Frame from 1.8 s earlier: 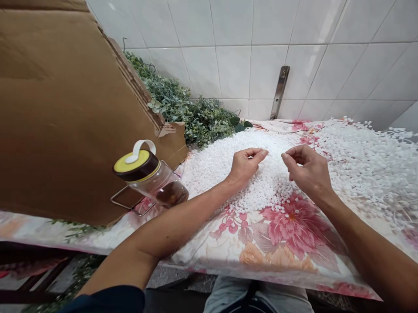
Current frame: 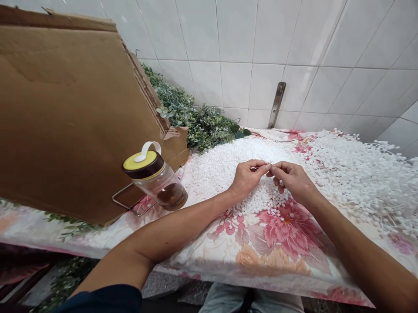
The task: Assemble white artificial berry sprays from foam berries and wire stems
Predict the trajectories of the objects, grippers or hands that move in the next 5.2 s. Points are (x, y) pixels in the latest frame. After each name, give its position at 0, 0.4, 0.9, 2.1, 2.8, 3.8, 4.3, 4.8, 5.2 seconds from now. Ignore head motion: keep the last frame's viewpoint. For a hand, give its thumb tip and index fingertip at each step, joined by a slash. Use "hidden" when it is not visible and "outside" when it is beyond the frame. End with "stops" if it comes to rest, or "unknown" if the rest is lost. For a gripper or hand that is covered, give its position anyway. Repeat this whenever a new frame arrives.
white branched wire berry stem: (265, 160) (265, 161) (263, 161) (267, 159) (268, 161) (265, 162) (266, 164) (275, 163) (273, 161)
right hand: (269, 169)/(270, 174) (268, 170)/(270, 177) (267, 170)/(270, 175) (276, 163)/(274, 161) (273, 168)/(272, 170) (272, 168)/(270, 168) (276, 172)/(275, 173) (297, 158)/(297, 159) (293, 159)/(292, 160)

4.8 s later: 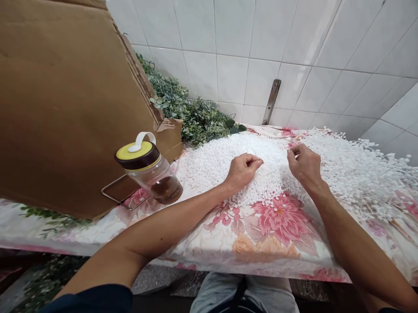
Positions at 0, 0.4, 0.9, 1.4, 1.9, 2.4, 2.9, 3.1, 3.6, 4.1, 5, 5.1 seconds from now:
white branched wire berry stem: (269, 156) (267, 155) (266, 156) (255, 155) (256, 155) stops
right hand: (290, 152)/(290, 153) (286, 153)/(285, 154) (279, 159)/(277, 155) (265, 163)/(262, 163) (267, 164)/(264, 165) stops

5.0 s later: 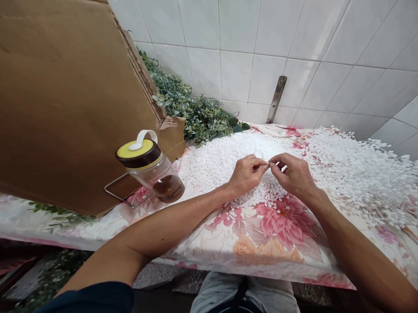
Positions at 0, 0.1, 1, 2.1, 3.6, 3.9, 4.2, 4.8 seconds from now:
white branched wire berry stem: (263, 156) (263, 156) (262, 156) (262, 157) (262, 151) (258, 145) (259, 144) (264, 145)
left hand: (267, 166)/(268, 168) (267, 166)/(269, 168) (267, 167)/(269, 168) (267, 168)/(270, 170) (269, 162)/(269, 164) (267, 157)/(266, 161) (267, 154)/(266, 159) (266, 152)/(261, 158)
right hand: (273, 165)/(271, 166) (272, 164)/(271, 166) (272, 165)/(269, 166) (274, 167)/(272, 168) (280, 157)/(278, 153) (270, 165)/(268, 159) (275, 159)/(276, 156) (280, 155)/(281, 158)

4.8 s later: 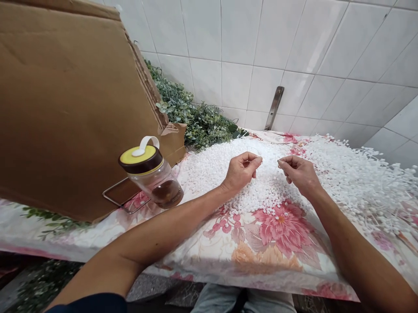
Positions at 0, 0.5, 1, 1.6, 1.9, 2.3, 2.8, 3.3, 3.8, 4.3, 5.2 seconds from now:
white branched wire berry stem: (263, 152) (270, 156) (273, 160) (272, 160) (272, 156) (268, 151) (271, 160) (275, 158) (269, 160) (265, 163) (260, 160)
left hand: (265, 159)/(260, 164) (264, 162)/(259, 164) (263, 168)/(264, 165) (256, 169)/(259, 159) (261, 165)/(260, 155) (260, 168)/(264, 151) (260, 166)/(264, 152) (272, 175)/(272, 175) (273, 164)/(272, 164) (274, 168)/(266, 172) (267, 160)/(260, 164)
right hand: (278, 161)/(279, 164) (287, 156)/(288, 159) (286, 155)/(288, 158) (284, 156)/(286, 159) (287, 154)/(289, 158) (286, 155)/(287, 158) (287, 154)/(288, 157) (291, 152)/(292, 155) (278, 160)/(278, 162) (273, 164)/(274, 166) (266, 169)/(269, 171)

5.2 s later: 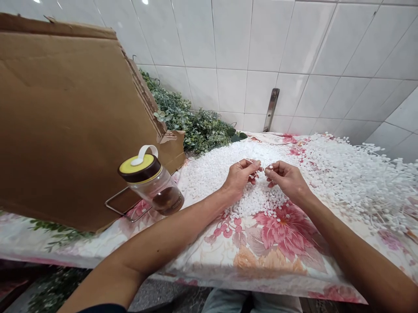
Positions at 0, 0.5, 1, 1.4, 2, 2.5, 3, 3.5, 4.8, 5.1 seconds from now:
white branched wire berry stem: (257, 163) (259, 163) (259, 162) (255, 161) (251, 161) (250, 160) (251, 160) (252, 160) (260, 168) (248, 155)
left hand: (264, 162)/(258, 166) (268, 171)/(264, 170) (269, 171)/(265, 170) (265, 166)/(260, 169) (264, 166)/(260, 168) (263, 164)/(258, 167) (263, 166)/(259, 168) (263, 166)/(260, 169) (271, 178)/(268, 178) (264, 166)/(260, 168)
right hand: (264, 171)/(268, 172) (267, 168)/(269, 170) (266, 170)/(270, 168) (266, 170)/(269, 168) (266, 167)/(268, 170) (263, 171)/(266, 175) (265, 170)/(267, 174) (265, 171)/(267, 174) (269, 166)/(272, 171) (275, 160)/(275, 166)

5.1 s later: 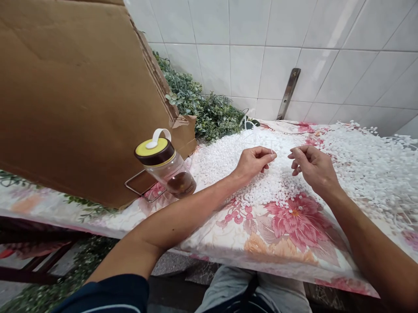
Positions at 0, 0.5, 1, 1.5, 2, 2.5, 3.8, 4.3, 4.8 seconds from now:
right hand: (292, 150)/(291, 156) (272, 164)/(273, 170) (275, 162)/(274, 168) (278, 159)/(276, 165) (277, 159)/(276, 165) (274, 161)/(276, 166) (276, 160)/(278, 164) (275, 163)/(275, 166) (273, 162)/(274, 168)

